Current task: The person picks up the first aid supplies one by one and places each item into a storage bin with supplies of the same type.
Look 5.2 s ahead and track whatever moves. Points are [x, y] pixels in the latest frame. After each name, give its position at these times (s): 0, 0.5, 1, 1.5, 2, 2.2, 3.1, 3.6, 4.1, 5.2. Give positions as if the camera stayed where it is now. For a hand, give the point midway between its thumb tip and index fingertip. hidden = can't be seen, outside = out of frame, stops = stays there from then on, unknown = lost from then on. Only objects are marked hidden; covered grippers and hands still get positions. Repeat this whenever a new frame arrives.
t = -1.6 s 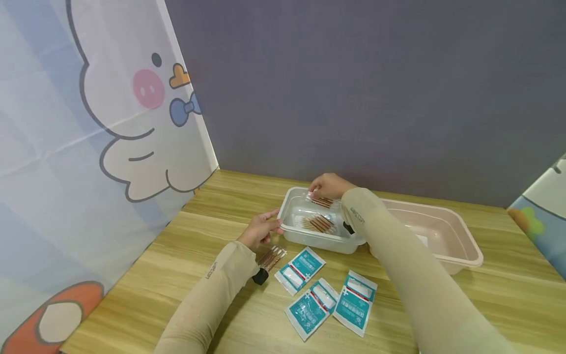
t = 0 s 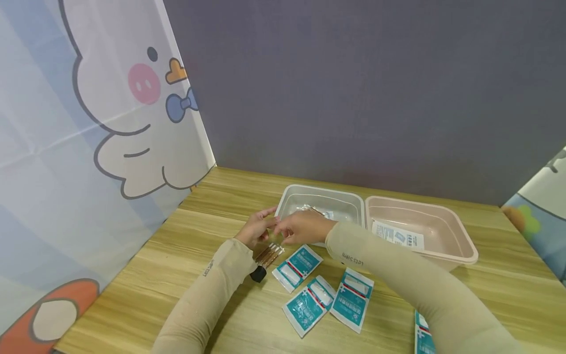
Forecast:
clear packet of brown cotton swabs: [269, 256] [269, 256] [269, 263] [269, 269] [270, 275] [274, 277] [287, 264] [296, 248] [302, 239] [317, 204]
right hand: [278, 246] [271, 267] [259, 269] [258, 272] [271, 280] [277, 282] [282, 267] [291, 246] [300, 238] [314, 203]

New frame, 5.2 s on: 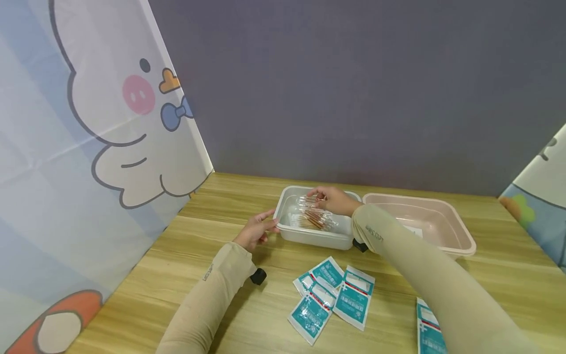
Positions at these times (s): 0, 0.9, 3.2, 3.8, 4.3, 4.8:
clear packet of brown cotton swabs: [314, 205] [317, 197] [316, 222] stops
left hand: [276, 218] [277, 218] [309, 275] [311, 284] [307, 291] [305, 285]
right hand: [311, 203] [313, 193] [478, 241] stops

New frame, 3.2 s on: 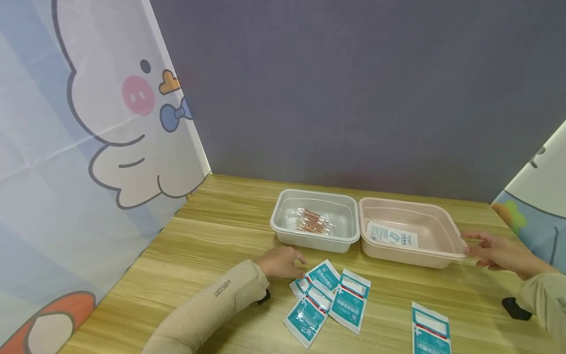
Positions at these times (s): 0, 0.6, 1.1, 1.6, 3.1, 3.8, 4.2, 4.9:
teal and white dressing packet: [317, 279] [317, 280] [318, 281] [317, 276] [332, 250] [354, 229] [359, 224] [366, 215]
left hand: [305, 278] [307, 286] [303, 294] [301, 288] [317, 257] [340, 240] [347, 229] [354, 220]

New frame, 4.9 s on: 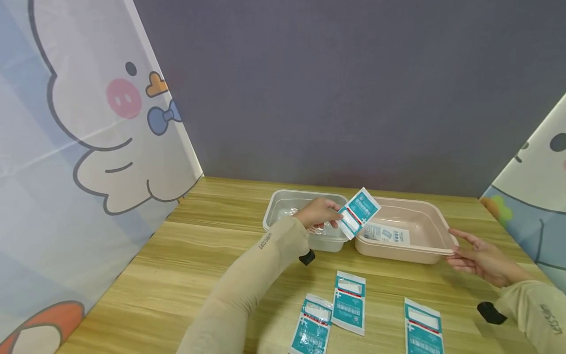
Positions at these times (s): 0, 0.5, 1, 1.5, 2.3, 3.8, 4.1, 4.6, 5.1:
teal and white dressing packet: [357, 213] [364, 209] [376, 207] [385, 208] [386, 213] [385, 235] stops
left hand: [346, 219] [354, 215] [363, 214] [370, 210] [374, 209] [360, 296] [341, 303] [315, 315] [315, 314]

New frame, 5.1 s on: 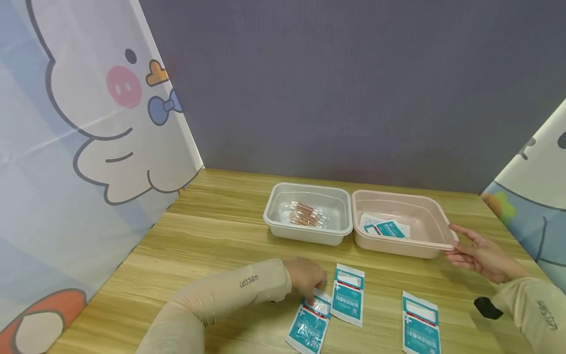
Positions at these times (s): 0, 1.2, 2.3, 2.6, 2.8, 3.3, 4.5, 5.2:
teal and white dressing packet: [310, 322] [314, 293] [319, 281] [326, 278] [329, 272] [343, 241] [359, 200] [372, 199]
left hand: [314, 306] [314, 289] [311, 277] [316, 273] [318, 268] [331, 238] [347, 202] [363, 199]

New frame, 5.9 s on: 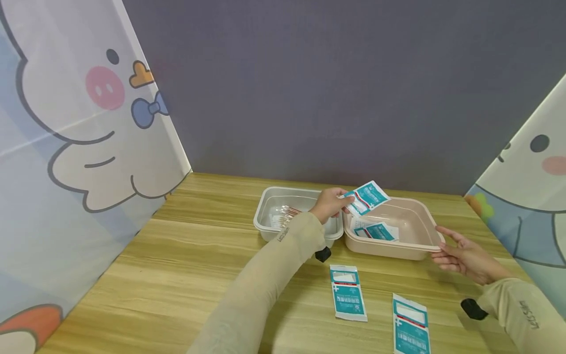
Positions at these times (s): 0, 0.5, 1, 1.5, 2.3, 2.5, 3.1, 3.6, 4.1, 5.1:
teal and white dressing packet: [363, 199] [368, 203] [371, 207] [376, 203] [371, 228] stops
left hand: [357, 199] [359, 202] [367, 205] [369, 202] [376, 203] [381, 230] [374, 269] [362, 286] [357, 293] [348, 290]

